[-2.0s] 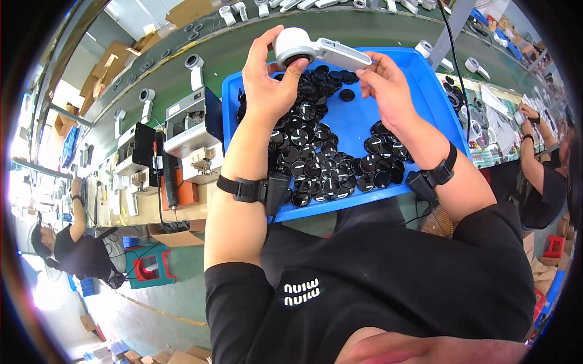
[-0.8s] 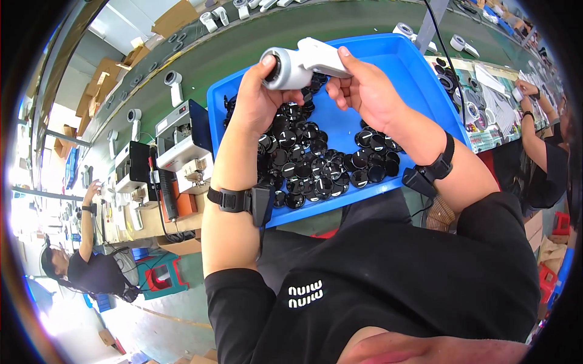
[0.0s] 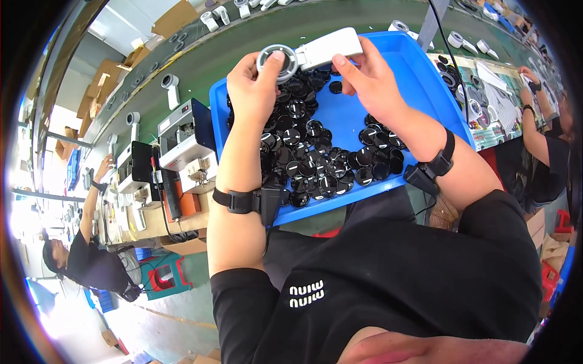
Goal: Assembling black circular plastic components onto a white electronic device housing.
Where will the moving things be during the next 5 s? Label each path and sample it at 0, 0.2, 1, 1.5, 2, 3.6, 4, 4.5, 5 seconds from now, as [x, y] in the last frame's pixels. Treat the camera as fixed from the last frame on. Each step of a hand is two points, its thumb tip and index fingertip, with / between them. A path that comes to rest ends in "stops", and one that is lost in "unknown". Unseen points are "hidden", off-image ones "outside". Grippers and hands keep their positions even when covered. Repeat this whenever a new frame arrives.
white handheld fan with grey rim: [305, 56] [312, 57] [344, 53] [332, 59] [302, 40] [238, 60] stops
white handheld fan with grey rim: [404, 31] [404, 31] [404, 31] [404, 31] [404, 31] [302, 90] [308, 85] [309, 73] [314, 75]
left hand: [279, 55]/[276, 57] [278, 53]/[290, 59] [338, 78]/[338, 73] [322, 81]/[320, 73] [255, 48]/[259, 54] [272, 60]/[278, 44] [287, 71]/[289, 47] [285, 63]/[281, 50] [290, 64]/[283, 54]
right hand: [335, 58]/[337, 42] [345, 53]/[334, 33] [371, 29]/[329, 31] [364, 32]/[330, 33] [343, 27]/[339, 32] [308, 97]/[295, 55] [317, 104]/[313, 92] [312, 93]/[316, 82] [315, 93]/[320, 81]

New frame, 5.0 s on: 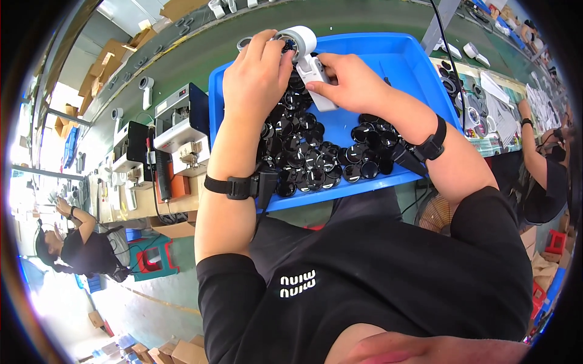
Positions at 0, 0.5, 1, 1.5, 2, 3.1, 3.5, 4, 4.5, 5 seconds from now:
white handheld fan with grey rim: [308, 66] [302, 82] [295, 69] [303, 77] [340, 109] [348, 132] [348, 136] [349, 139] [347, 139] [342, 136]
black-handled screwdriver: [386, 80] [387, 86] [387, 90] [374, 45] [415, 101] [392, 190] [399, 197] [401, 199] [403, 195] [409, 178]
left hand: [287, 55]/[281, 44] [306, 65]/[278, 33] [305, 61]/[274, 25] [315, 70]/[288, 31] [349, 104]/[336, 63] [362, 130]/[368, 92] [366, 138]/[373, 100] [366, 141]/[372, 104] [367, 143]/[371, 105] [362, 140]/[367, 100]
right hand: [310, 85]/[316, 74] [306, 92]/[311, 85] [378, 78]/[377, 76] [355, 34]/[347, 52] [435, 97]/[399, 115] [347, 204]/[377, 177] [354, 209]/[385, 179] [357, 205]/[386, 178] [359, 202]/[387, 177] [367, 189]/[391, 163]

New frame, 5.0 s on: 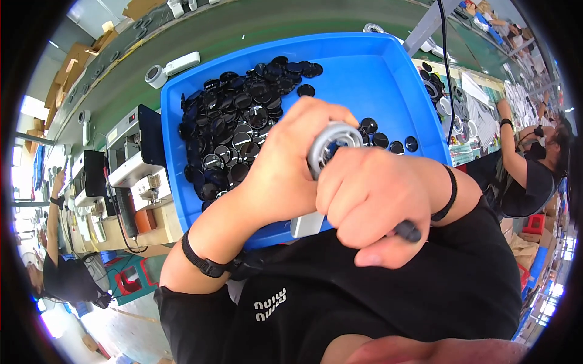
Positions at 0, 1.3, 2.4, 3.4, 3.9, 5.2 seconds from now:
white handheld fan with grey rim: [322, 166] [336, 189] [330, 340] [320, 327] [314, 310] [327, 321]
black-handled screwdriver: [404, 227] [440, 236] [366, 354] [346, 347] [361, 338] [375, 363]
left hand: [346, 174]/[356, 130] [357, 187]/[361, 151] [343, 346]/[362, 328] [334, 335]/[350, 313] [320, 295]/[323, 288] [342, 303]/[336, 301]
right hand: [361, 258]/[386, 218] [404, 283]/[405, 246] outside/[366, 352] [367, 353]/[377, 337] [390, 358]/[396, 324] outside/[375, 344]

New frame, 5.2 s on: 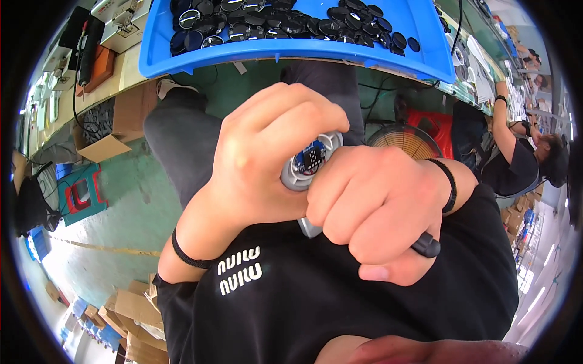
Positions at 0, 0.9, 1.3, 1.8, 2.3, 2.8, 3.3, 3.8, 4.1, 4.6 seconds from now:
white handheld fan with grey rim: [310, 175] [298, 156] [290, 132] [282, 15] outside outside outside outside hidden outside
black-handled screwdriver: [419, 240] hidden hidden outside stops
left hand: [334, 149]/[336, 119] [318, 142]/[327, 100] [311, 122]/[299, 66] [330, 22]/outside unknown
right hand: [370, 261]/[393, 222] [515, 128]/[475, 132] [390, 11]/[396, 17] outside outside outside outside outside outside outside

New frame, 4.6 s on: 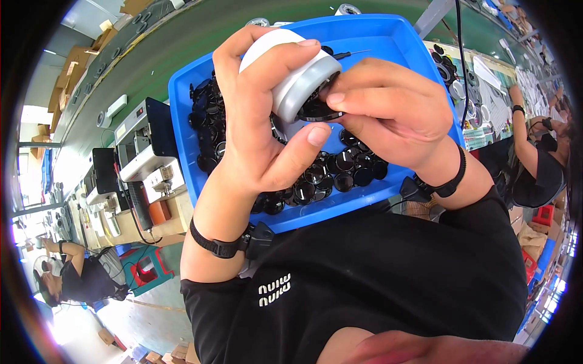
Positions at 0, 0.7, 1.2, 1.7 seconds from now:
white handheld fan with grey rim: [290, 84] [283, 88] [291, 108] [317, 110]
black round plastic cap: [320, 111] [322, 119] [339, 134] [340, 124]
left hand: [330, 130]/[310, 45] [323, 130]/[277, 51] [339, 162]/[291, 82] [325, 133]/[317, 74]
right hand: [332, 111]/[331, 99] [338, 122]/[340, 105] [337, 134]/[346, 120] [339, 138]/[304, 56]

